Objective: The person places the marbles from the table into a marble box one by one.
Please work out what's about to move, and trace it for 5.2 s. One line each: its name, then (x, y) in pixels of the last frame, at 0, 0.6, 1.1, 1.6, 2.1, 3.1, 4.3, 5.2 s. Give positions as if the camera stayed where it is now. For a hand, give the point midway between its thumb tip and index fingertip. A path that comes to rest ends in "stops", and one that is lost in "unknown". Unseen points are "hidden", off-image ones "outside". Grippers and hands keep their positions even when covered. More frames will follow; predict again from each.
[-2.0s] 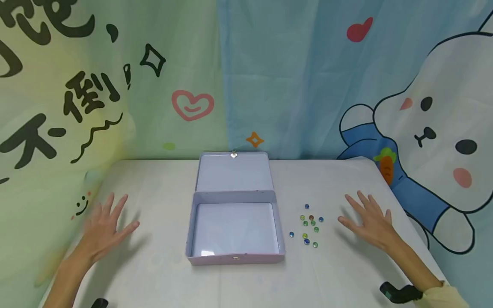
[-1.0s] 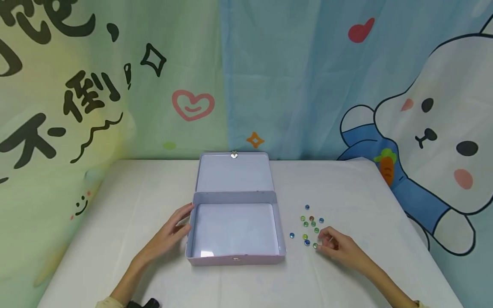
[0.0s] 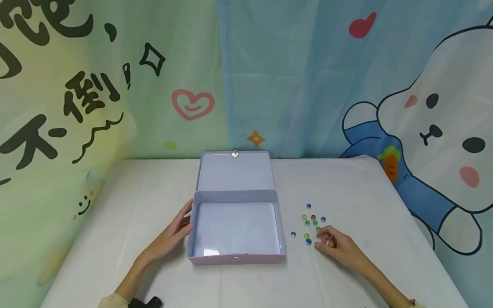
green glass marble: (317, 245) (316, 245) (316, 244) (314, 240) (313, 227) (261, 211) (210, 228) (211, 232)
right hand: (321, 238) (318, 243) (317, 242) (317, 238) (318, 227) (269, 212) (222, 227) (222, 229)

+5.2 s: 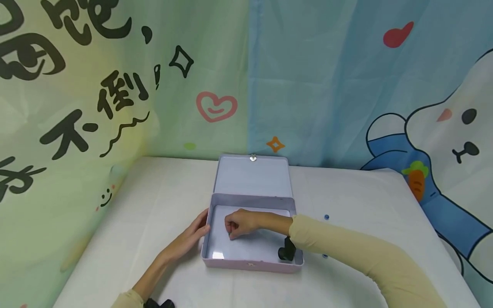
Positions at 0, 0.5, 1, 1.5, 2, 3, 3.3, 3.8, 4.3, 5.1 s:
green glass marble: (230, 235) (230, 236) (231, 234) (246, 235) stops
right hand: (238, 233) (238, 233) (238, 234) (246, 224) (272, 207) (346, 230) stops

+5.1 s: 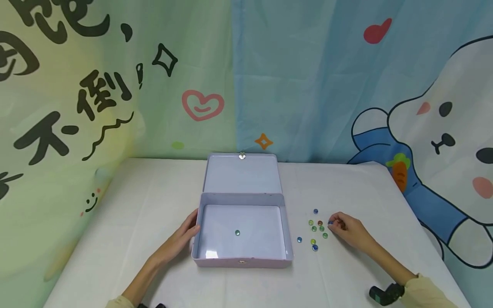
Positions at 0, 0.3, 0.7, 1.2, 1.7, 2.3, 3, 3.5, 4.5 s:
light blue glass marble: (330, 222) (330, 221) (317, 214) (301, 214) (277, 209) (239, 206) (225, 221) (225, 222) (248, 244)
right hand: (333, 222) (332, 220) (321, 214) (306, 215) (283, 211) (247, 207) (233, 222) (233, 221) (238, 213)

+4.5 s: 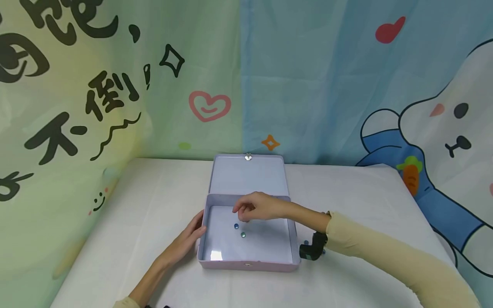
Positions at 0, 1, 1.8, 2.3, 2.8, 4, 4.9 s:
green glass marble: (332, 239) (332, 239) (333, 240) (334, 239) (334, 238) (333, 239) (311, 223)
right hand: (244, 215) (331, 204) (336, 236) (336, 237) (337, 238) (338, 240) (316, 222)

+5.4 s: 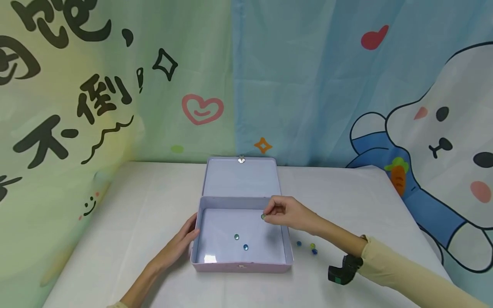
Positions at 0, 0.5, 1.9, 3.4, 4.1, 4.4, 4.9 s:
green glass marble: (263, 216) (233, 214) (223, 225) (247, 245) stops
right hand: (270, 216) (242, 213) (229, 223) (327, 228) (318, 248) stops

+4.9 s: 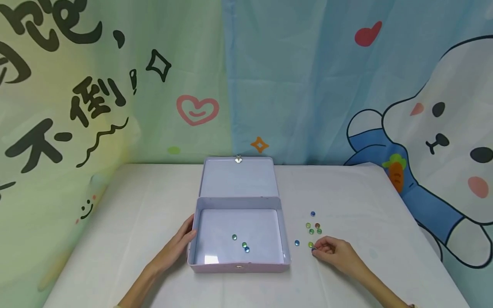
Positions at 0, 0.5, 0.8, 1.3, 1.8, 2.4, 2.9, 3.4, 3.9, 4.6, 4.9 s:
dark blue glass marble: (313, 249) (314, 249) (314, 249) (314, 249) (315, 248) (305, 239) (282, 226) (260, 218) (236, 209) (223, 218) (220, 227)
right hand: (317, 247) (318, 246) (318, 246) (318, 246) (319, 245) (311, 235) (288, 223) (267, 216) (244, 208) (230, 216) (227, 225)

